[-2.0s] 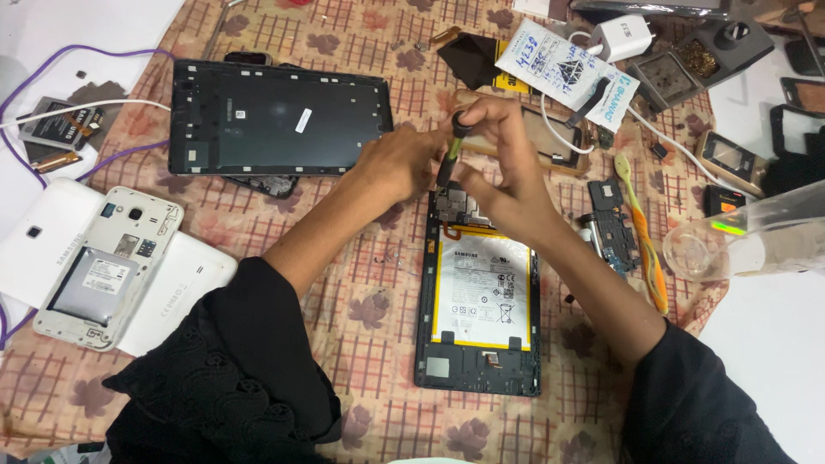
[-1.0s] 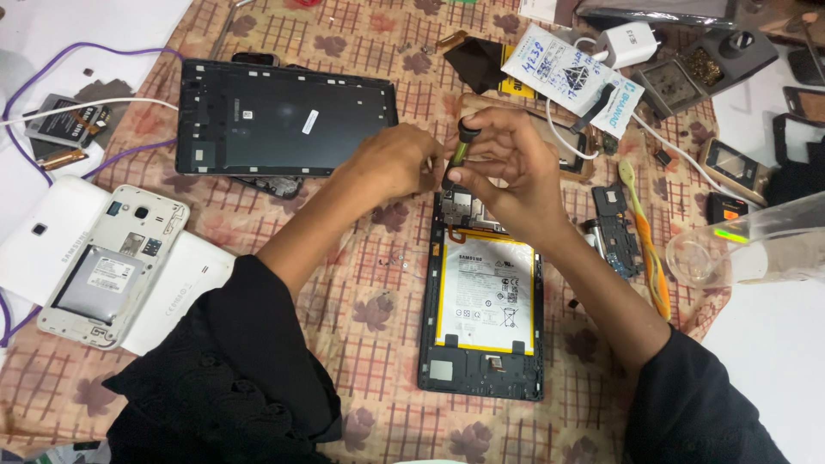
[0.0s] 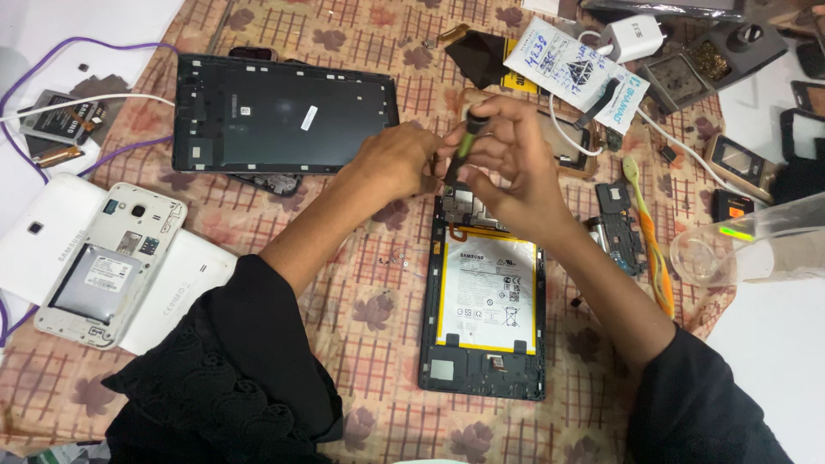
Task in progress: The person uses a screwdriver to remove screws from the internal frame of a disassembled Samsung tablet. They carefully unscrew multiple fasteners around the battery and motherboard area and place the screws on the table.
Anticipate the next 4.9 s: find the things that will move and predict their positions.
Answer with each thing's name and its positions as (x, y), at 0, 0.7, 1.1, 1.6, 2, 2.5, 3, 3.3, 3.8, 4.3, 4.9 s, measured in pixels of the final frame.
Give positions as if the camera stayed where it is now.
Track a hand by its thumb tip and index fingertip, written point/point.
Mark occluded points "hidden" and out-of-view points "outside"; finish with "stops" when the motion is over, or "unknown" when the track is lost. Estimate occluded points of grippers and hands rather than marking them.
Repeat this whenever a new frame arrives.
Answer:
green and black screwdriver: (464, 147) (504, 126) (541, 123) (549, 168) (564, 156) (564, 162) (562, 171) stops
left hand: (438, 191)/(433, 173) (433, 199)/(441, 190) (433, 195)/(436, 181) (430, 193)/(433, 189) (431, 194)/(429, 189) (434, 189)/(432, 185) (428, 184)/(428, 189) (427, 182)/(432, 181) (431, 202)/(431, 200) (425, 208)/(428, 201) (426, 208)/(428, 198)
right hand: (462, 171)/(477, 111) (491, 137)/(536, 91) (530, 132)/(577, 74) (531, 181)/(592, 144) (549, 166)/(611, 127) (552, 170)/(615, 130) (551, 178)/(610, 140) stops

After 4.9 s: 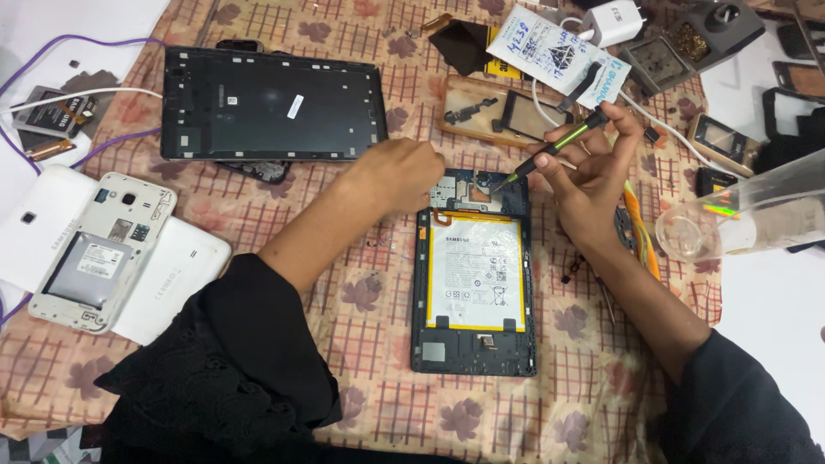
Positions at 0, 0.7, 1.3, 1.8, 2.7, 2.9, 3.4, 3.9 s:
left hand: (418, 191)/(420, 180) (425, 180)/(426, 165) (424, 177)/(426, 158) (424, 172)/(426, 161) (424, 176)/(434, 169) (418, 175)/(438, 168) (428, 167)/(449, 143) (426, 201)/(448, 168)

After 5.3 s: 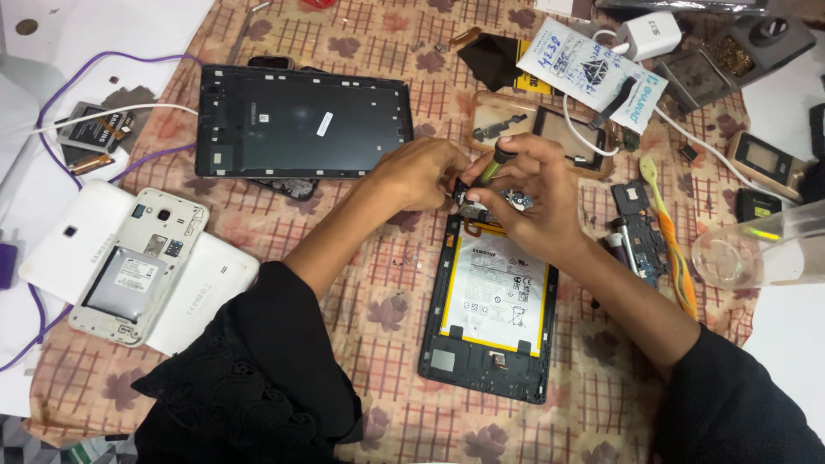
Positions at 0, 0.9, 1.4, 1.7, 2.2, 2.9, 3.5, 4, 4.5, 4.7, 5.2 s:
green and black screwdriver: (489, 171) (488, 171) (482, 173) (483, 169) (481, 174) (498, 166) (517, 142) (568, 132) (583, 138) (589, 141) (602, 146)
left hand: (450, 209)/(464, 184) (448, 208)/(460, 183) (450, 206)/(455, 185) (444, 203)/(459, 184) (445, 206)/(445, 183) (437, 210)/(463, 184) (454, 173)/(466, 170) (485, 248)/(494, 190) (485, 211)/(479, 207) (488, 202)/(479, 206) (507, 210)/(501, 195)
right hand: (473, 193)/(503, 142) (490, 188)/(504, 146) (470, 200)/(497, 150) (471, 203)/(499, 142) (475, 199)/(492, 145) (481, 191)/(515, 133) (498, 169)/(543, 108) (537, 152)/(614, 79) outside/(488, 429) (525, 417)/(465, 431) (577, 171)/(657, 105)

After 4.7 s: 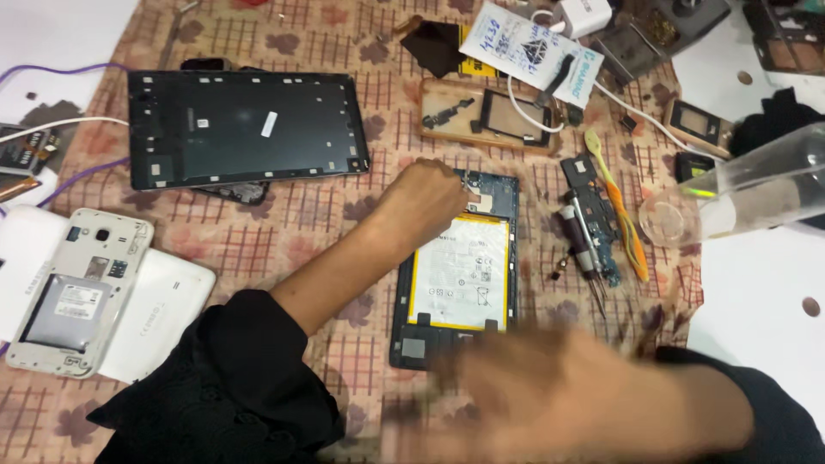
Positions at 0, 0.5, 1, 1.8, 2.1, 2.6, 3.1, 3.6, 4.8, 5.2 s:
green and black screwdriver: (527, 135) (541, 139) (509, 150) (510, 152) (513, 152) (507, 148) (512, 153) (511, 151) (507, 149) (526, 146)
left hand: (444, 201)/(436, 205) (462, 207)/(456, 193) (463, 222)/(454, 190) (463, 214)/(456, 186) (463, 220)/(453, 187) (465, 215)/(459, 185) (462, 214)/(452, 187) (462, 215)/(456, 186) (464, 218)/(458, 192) (472, 197)/(473, 193)
right hand: (487, 403)/(429, 424) (522, 164)/(584, 97) (490, 176)/(534, 118) (491, 176)/(535, 119) (494, 176)/(530, 122) (501, 165)/(526, 121) (517, 160)/(533, 123) (509, 159)/(531, 125) (504, 164)/(533, 114) (516, 158)/(562, 113)

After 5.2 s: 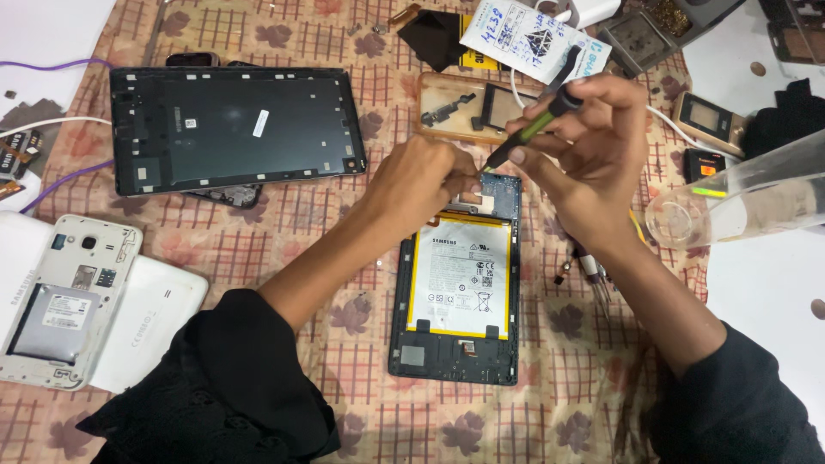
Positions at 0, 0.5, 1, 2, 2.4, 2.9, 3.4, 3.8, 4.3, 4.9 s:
green and black screwdriver: (530, 130) (496, 138) (496, 169) (522, 105) (485, 118) (485, 124) (482, 124) (480, 128) (478, 131) (470, 127)
left hand: (471, 184)/(472, 180) (363, 235)/(361, 198) (427, 252)/(430, 161) (431, 251)/(437, 160) (435, 240)/(431, 176) (427, 219)/(429, 183) (426, 215)/(432, 180) (430, 217)/(430, 180) (427, 213)/(431, 178) (423, 220)/(429, 176)
right hand: (519, 144)/(571, 94) (495, 154)/(494, 104) (477, 183)/(490, 168) (504, 119)/(537, 48) (464, 133)/(509, 81) (464, 136)/(504, 85) (463, 139)/(501, 89) (463, 142)/(497, 95) (462, 145)/(494, 97) (456, 142)/(483, 98)

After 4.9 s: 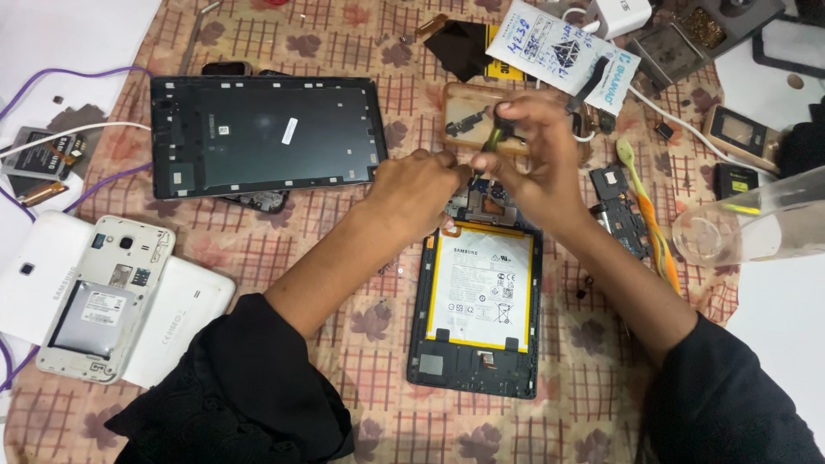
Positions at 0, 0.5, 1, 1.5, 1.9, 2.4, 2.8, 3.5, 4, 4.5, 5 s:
green and black screwdriver: (492, 140) (492, 145) (499, 141) (499, 144) (498, 146) (483, 144) (488, 143) (519, 127) (511, 122) stops
left hand: (442, 229)/(449, 186) (443, 226)/(462, 180) (442, 230)/(458, 182) (442, 229)/(457, 181) (443, 229)/(457, 183) (441, 227)/(457, 179) (443, 226)/(460, 181) (458, 192)/(454, 185) (385, 240)/(386, 217) (429, 223)/(433, 186) (443, 210)/(462, 185)
right hand: (478, 154)/(507, 112) (485, 152)/(503, 106) (503, 152)/(518, 110) (490, 153)/(517, 111) (494, 147)/(513, 113) (478, 155)/(496, 110) (479, 156)/(495, 107) (502, 140)/(558, 87) (502, 132)/(537, 74) stops

